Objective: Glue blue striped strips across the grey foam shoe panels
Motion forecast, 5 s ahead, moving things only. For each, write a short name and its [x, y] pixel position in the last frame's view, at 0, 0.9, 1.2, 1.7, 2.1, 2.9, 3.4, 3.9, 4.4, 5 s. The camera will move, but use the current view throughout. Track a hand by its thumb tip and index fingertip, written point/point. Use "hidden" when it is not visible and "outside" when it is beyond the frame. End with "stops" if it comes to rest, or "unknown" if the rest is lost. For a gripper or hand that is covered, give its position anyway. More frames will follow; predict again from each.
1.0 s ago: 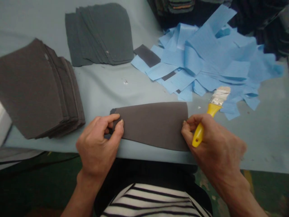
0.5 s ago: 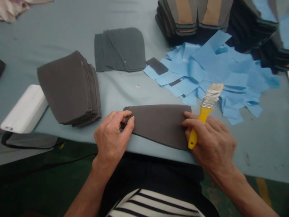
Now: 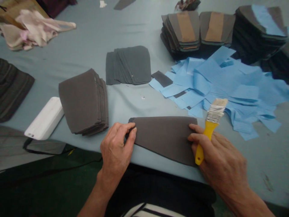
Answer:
yellow-handled glue brush: [209, 130] [213, 131] [213, 127] [193, 124] [194, 128] [200, 104] [213, 116] [187, 115] stops
left hand: [133, 129]/[134, 126] [178, 141]/[167, 116] [172, 134]/[166, 116] [171, 133]/[166, 116] [172, 136]/[167, 117] [173, 137]/[167, 117] [171, 135]/[167, 116] [170, 136]/[166, 116] [171, 136]/[163, 116] [159, 131]/[154, 113]
right hand: [196, 140]/[190, 140] [194, 140]/[190, 140] [186, 134]/[184, 131] [177, 132]/[174, 128] [178, 139]/[174, 132] [173, 119]/[174, 114] [189, 122]/[192, 117] [167, 125]/[171, 115] [170, 129]/[171, 120] [170, 130]/[171, 122]

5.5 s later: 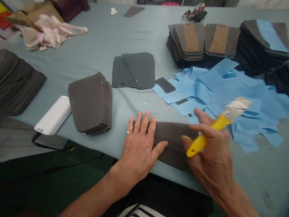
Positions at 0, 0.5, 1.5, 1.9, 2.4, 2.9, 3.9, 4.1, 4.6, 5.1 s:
yellow-handled glue brush: [217, 125] [195, 128] [157, 133] [160, 126] [154, 130] [158, 135] [163, 133] [161, 130] [164, 128] [168, 129]
left hand: [166, 141]/[156, 119] [189, 178]/[176, 142] [181, 165]/[182, 141] [185, 170]/[178, 141] [181, 165]/[178, 138] [185, 170]/[177, 140] [183, 168]/[179, 141] [183, 168]/[177, 141] [185, 170]/[177, 142] [187, 173]/[175, 141]

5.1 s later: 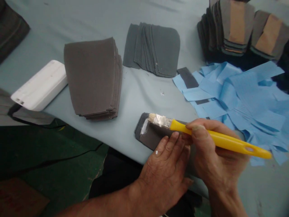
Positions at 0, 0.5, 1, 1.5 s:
yellow-handled glue brush: [207, 136] outside outside outside
left hand: [196, 178]/[190, 144] [196, 173]/[191, 143] [189, 169]/[191, 142] [191, 169]/[190, 142]
right hand: [193, 124]/[189, 131] outside/[287, 147] outside/[269, 173] [279, 168]/[251, 167]

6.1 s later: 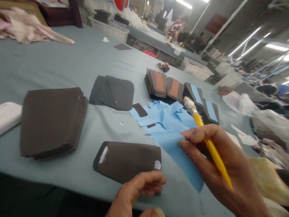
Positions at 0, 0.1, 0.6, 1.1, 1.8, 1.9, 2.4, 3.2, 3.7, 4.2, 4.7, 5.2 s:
yellow-handled glue brush: [206, 137] [199, 162] [175, 179] [155, 173] [126, 163] [127, 159] [125, 149] [124, 146] stops
blue striped strip: [178, 154] [169, 173] [143, 186] [126, 181] [120, 176] [117, 180] [118, 167] [118, 165] [117, 164] [111, 161] stops
right hand: [181, 141]/[191, 143] [176, 164]/[185, 171] [166, 191]/[166, 196] [139, 181]/[142, 182] [111, 169]/[116, 173] [113, 165]/[117, 169] [113, 158]/[119, 157] [113, 155]/[117, 154] [114, 155]/[115, 156] stops

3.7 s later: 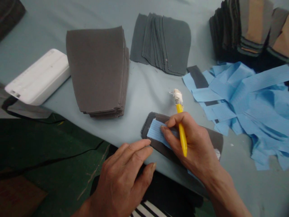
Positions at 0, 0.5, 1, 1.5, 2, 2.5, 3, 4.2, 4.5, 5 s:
yellow-handled glue brush: [181, 122] [180, 121] [180, 121] [180, 121] [181, 121] [222, 135] [252, 146] [255, 148] [265, 149] [218, 134]
blue striped strip: [172, 140] [165, 135] [161, 132] [160, 132] [162, 132] [187, 140] [190, 140] [188, 139] [195, 143] [186, 139]
left hand: [149, 159]/[154, 153] [146, 150]/[153, 143] [151, 132]/[156, 126] [151, 131]/[156, 125] [151, 132]/[156, 123] [151, 130]/[155, 119] [154, 131]/[155, 118] [155, 131]/[155, 119] [155, 132]/[155, 120] [152, 132]/[155, 121]
right hand: [165, 128]/[168, 130] [165, 129]/[168, 131] [164, 128]/[168, 130] [164, 128]/[168, 130] [164, 128]/[165, 128] [201, 142]/[207, 142] [228, 146]/[232, 148] [225, 148]/[235, 151] [224, 145]/[237, 154] [198, 136]/[199, 141]

